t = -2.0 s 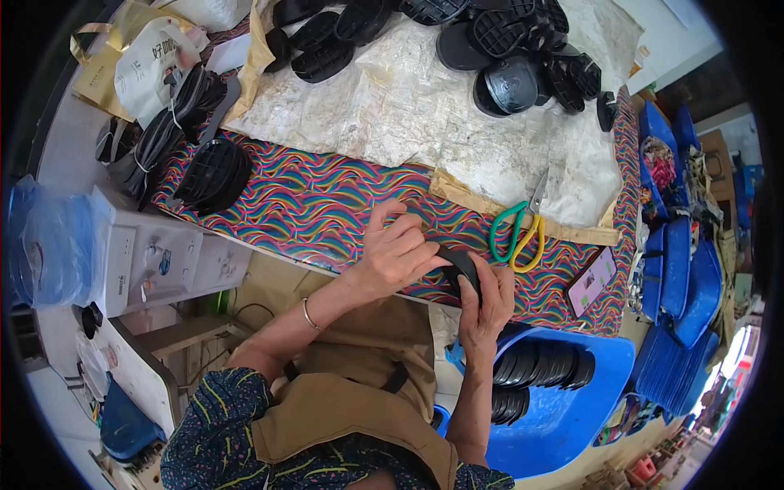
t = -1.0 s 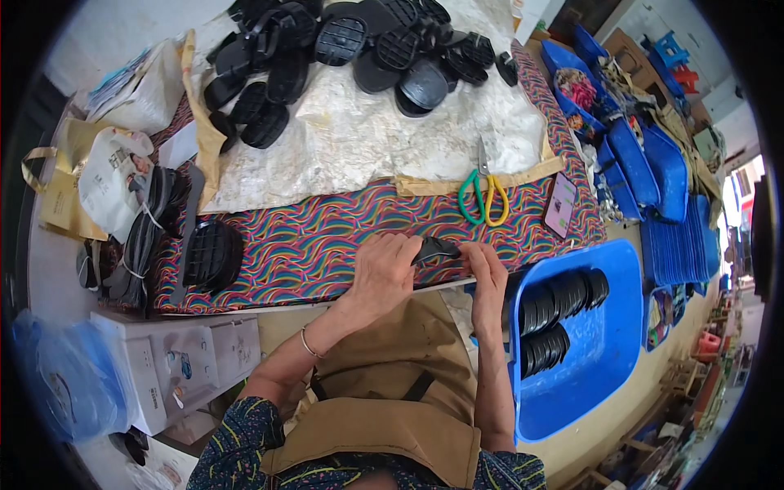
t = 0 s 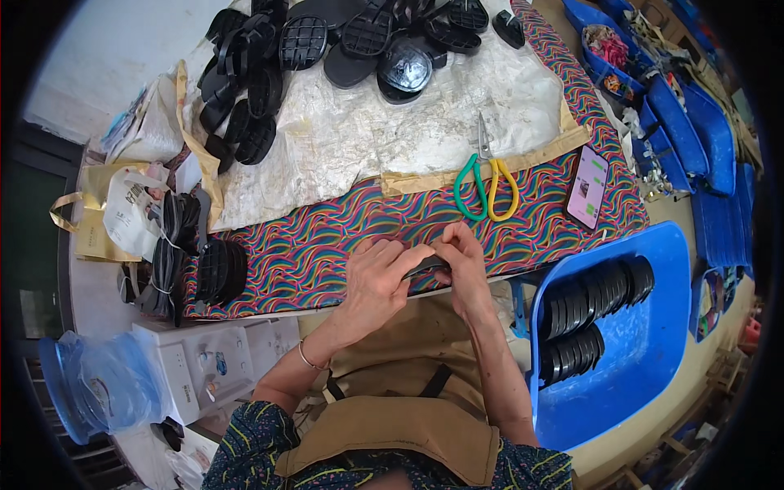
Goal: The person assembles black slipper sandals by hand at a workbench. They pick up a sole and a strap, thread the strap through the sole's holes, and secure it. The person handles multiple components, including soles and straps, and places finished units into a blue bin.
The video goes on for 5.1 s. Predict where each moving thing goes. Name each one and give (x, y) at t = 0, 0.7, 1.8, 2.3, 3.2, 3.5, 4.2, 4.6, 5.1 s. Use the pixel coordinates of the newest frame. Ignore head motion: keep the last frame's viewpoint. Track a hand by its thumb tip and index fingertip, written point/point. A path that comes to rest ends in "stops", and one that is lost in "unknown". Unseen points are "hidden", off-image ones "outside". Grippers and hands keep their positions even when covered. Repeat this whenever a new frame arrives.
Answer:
black sole with edge strip: (424, 263) (420, 251) (439, 319) (431, 230) (398, 241) (394, 237) (398, 245) (398, 248) (401, 260)
left hand: (405, 270)/(427, 249) (416, 256)/(426, 238) (421, 341)/(439, 345) (367, 236)/(356, 190) (365, 212)/(382, 206) (362, 215)/(376, 208) (369, 206)/(391, 208) (371, 214)/(381, 213) (375, 217)/(388, 219)
right hand: (436, 240)/(445, 240) (441, 260)/(448, 250) (460, 281)/(437, 281) (470, 216)/(451, 206) (425, 223)/(420, 224) (421, 223)/(418, 222) (425, 218)/(413, 224) (424, 221)/(414, 230) (426, 233)/(418, 241)

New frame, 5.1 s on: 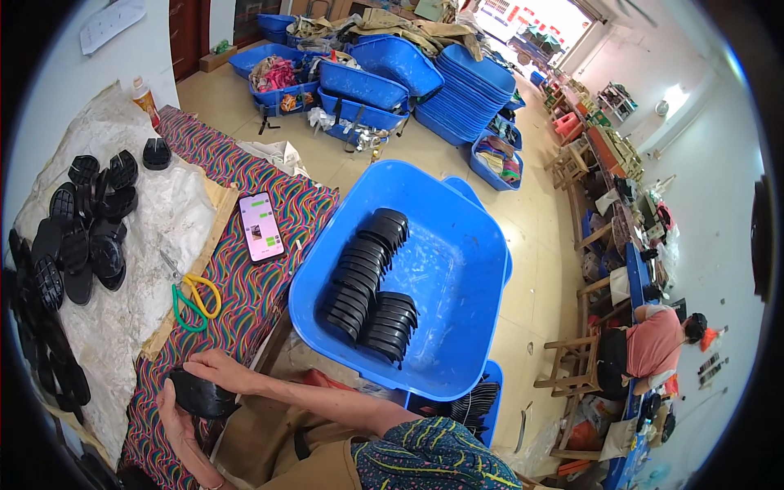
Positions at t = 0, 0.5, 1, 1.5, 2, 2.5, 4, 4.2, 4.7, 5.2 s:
black sole with edge strip: (201, 393) (210, 394) (216, 395) (210, 385) (207, 393) (192, 418) (211, 390) (212, 391) stops
left hand: (165, 380)/(175, 374) (182, 381)/(184, 374) (183, 369)/(196, 374) (182, 383)/(187, 366) (217, 419)/(195, 369) (196, 455)/(170, 382) (190, 388)/(187, 384) (189, 388)/(188, 386) (181, 374)/(181, 374) (190, 364)/(186, 365)
right hand: (187, 365)/(195, 373) (197, 373)/(197, 376) (208, 366)/(219, 375) (204, 349)/(210, 367) (200, 356)/(188, 361) (189, 377)/(183, 387) (206, 361)/(195, 352) stops

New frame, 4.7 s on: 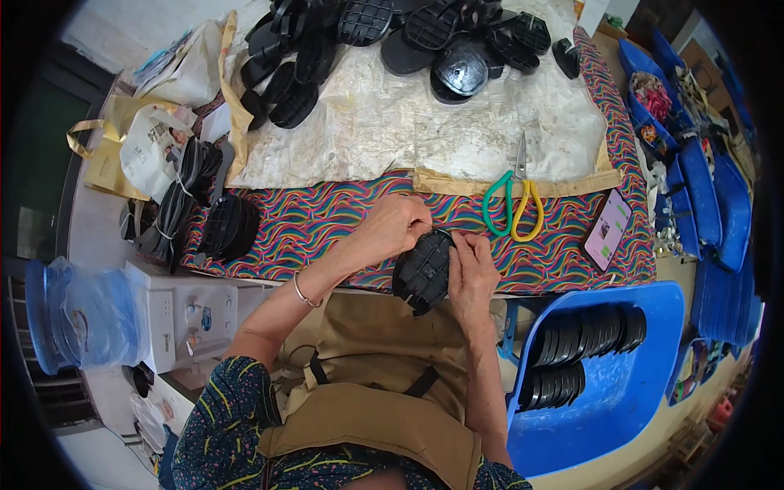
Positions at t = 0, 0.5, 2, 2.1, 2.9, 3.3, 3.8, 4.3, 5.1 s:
black sole with edge strip: (424, 271) (423, 273) (425, 278) (424, 278) (429, 268) (430, 266) (232, 212) (226, 215) (221, 220)
dark grey curved strap: (217, 190) (217, 190) (217, 190) (217, 190) (217, 190) (217, 190) (217, 190) (217, 190) (184, 203)
left hand: (423, 226)/(423, 226) (444, 233)/(438, 228) (459, 255)/(458, 247) (460, 254)/(462, 248) (402, 260)/(412, 247) (423, 261)/(417, 241) (270, 241)/(216, 191) (246, 241)/(214, 196) (183, 209)/(180, 207)
right hand: (456, 250)/(458, 234) (454, 250)/(457, 234) (453, 273)/(465, 261) (453, 273)/(465, 261) (458, 266)/(468, 249) (459, 262)/(468, 244) (387, 249)/(389, 229) (390, 251)/(385, 238) (388, 251)/(381, 238)

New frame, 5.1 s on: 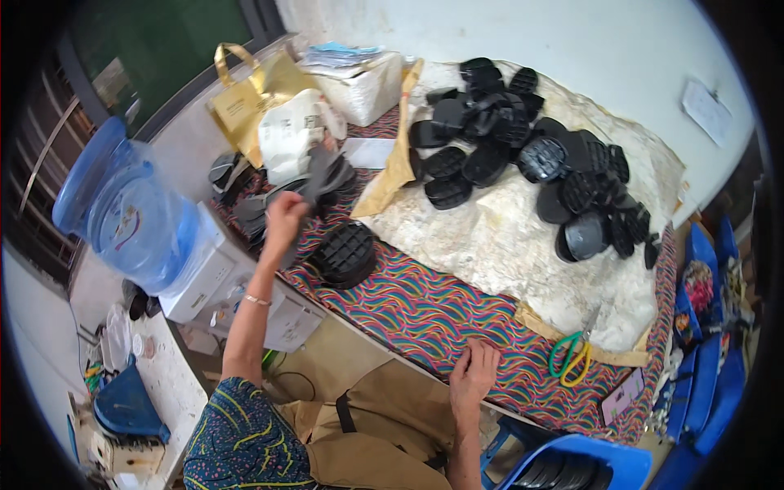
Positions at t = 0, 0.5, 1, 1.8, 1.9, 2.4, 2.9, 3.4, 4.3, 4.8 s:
dark grey curved strap: (306, 202) (452, 325) (510, 379) (501, 370) (501, 370) (499, 371) (504, 371) (500, 371) (496, 375) (496, 376)
left hand: (304, 206)/(302, 203) (437, 329)/(452, 305) (499, 390)/(515, 370) (486, 384)/(501, 366) (485, 383)/(501, 365) (488, 383)/(502, 365) (487, 384)/(506, 364) (487, 386)/(508, 368) stops
right hand: (470, 352)/(473, 340) (494, 363)/(493, 352) (517, 386)/(524, 380) (503, 379)/(504, 375) (503, 379)/(502, 375) (507, 380)/(504, 374) (505, 381)/(502, 376) (499, 377)/(494, 377) stops

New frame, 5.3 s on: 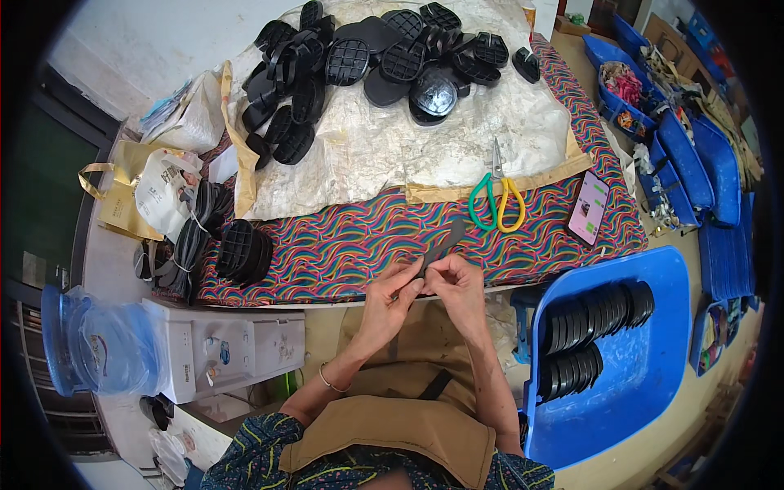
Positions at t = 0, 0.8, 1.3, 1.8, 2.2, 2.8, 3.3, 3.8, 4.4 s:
dark grey curved strap: (424, 267) (415, 275) (397, 284) (451, 293) (459, 308) (413, 299) (452, 259) (449, 263) (445, 269)
dark grey curved strap: hidden hidden (366, 278) (178, 268) (183, 231) hidden hidden hidden hidden
black grid-patterned sole: (347, 61) (347, 61) (347, 61) (347, 61) (347, 61) (347, 61) (347, 61) (346, 39) (354, 51)
left hand: (419, 281)/(423, 258) (414, 276)/(417, 270) (351, 277)/(347, 266) (141, 258)/(144, 258) (180, 213)/(173, 216) (394, 256)/(405, 242) (435, 206)/(439, 210) (377, 58)/(358, 29) (359, 89)/(356, 74)
right hand: (430, 270)/(429, 274) (426, 271)/(430, 273) (406, 296)/(411, 303) (494, 290)/(496, 295) (494, 289)/(487, 287) (424, 276)/(404, 286) (456, 232)/(448, 229) (444, 245)/(437, 241) (442, 244)/(434, 241)

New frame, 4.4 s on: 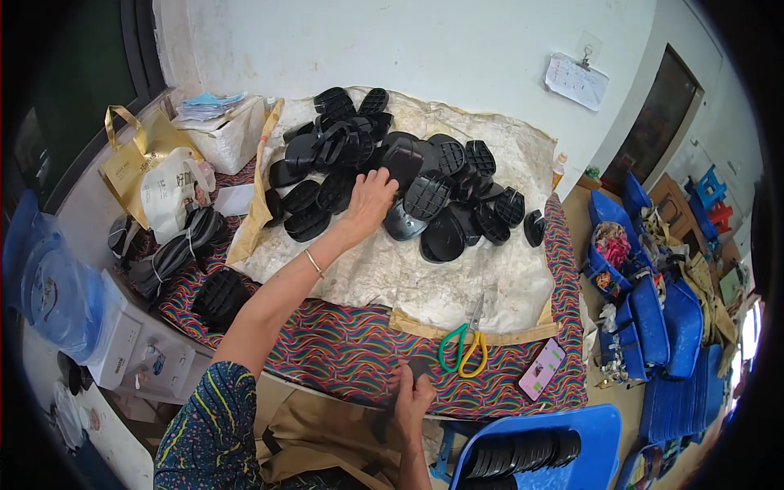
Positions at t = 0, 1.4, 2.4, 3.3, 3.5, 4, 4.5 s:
dark grey curved strap: (402, 390) (430, 382) (469, 419) (416, 402) (390, 405) (494, 457) (407, 385)
black grid-patterned sole: (399, 165) (421, 316) (471, 376) (405, 364) (385, 372) (357, 365) (367, 377)
black grid-patterned sole: hidden (391, 349) (376, 253) stops
left hand: (388, 203)/(393, 190) (375, 345)/(386, 332) (352, 256)/(357, 249) (397, 393)/(410, 346) (384, 397)/(398, 359) (361, 373)/(364, 341) (375, 371)/(378, 346)
right hand: (406, 369)/(400, 364) (454, 359)/(436, 353) (479, 414)/(471, 412) (411, 400)/(400, 398) (380, 411)/(369, 402) (522, 440)/(517, 425) (411, 379)/(405, 381)

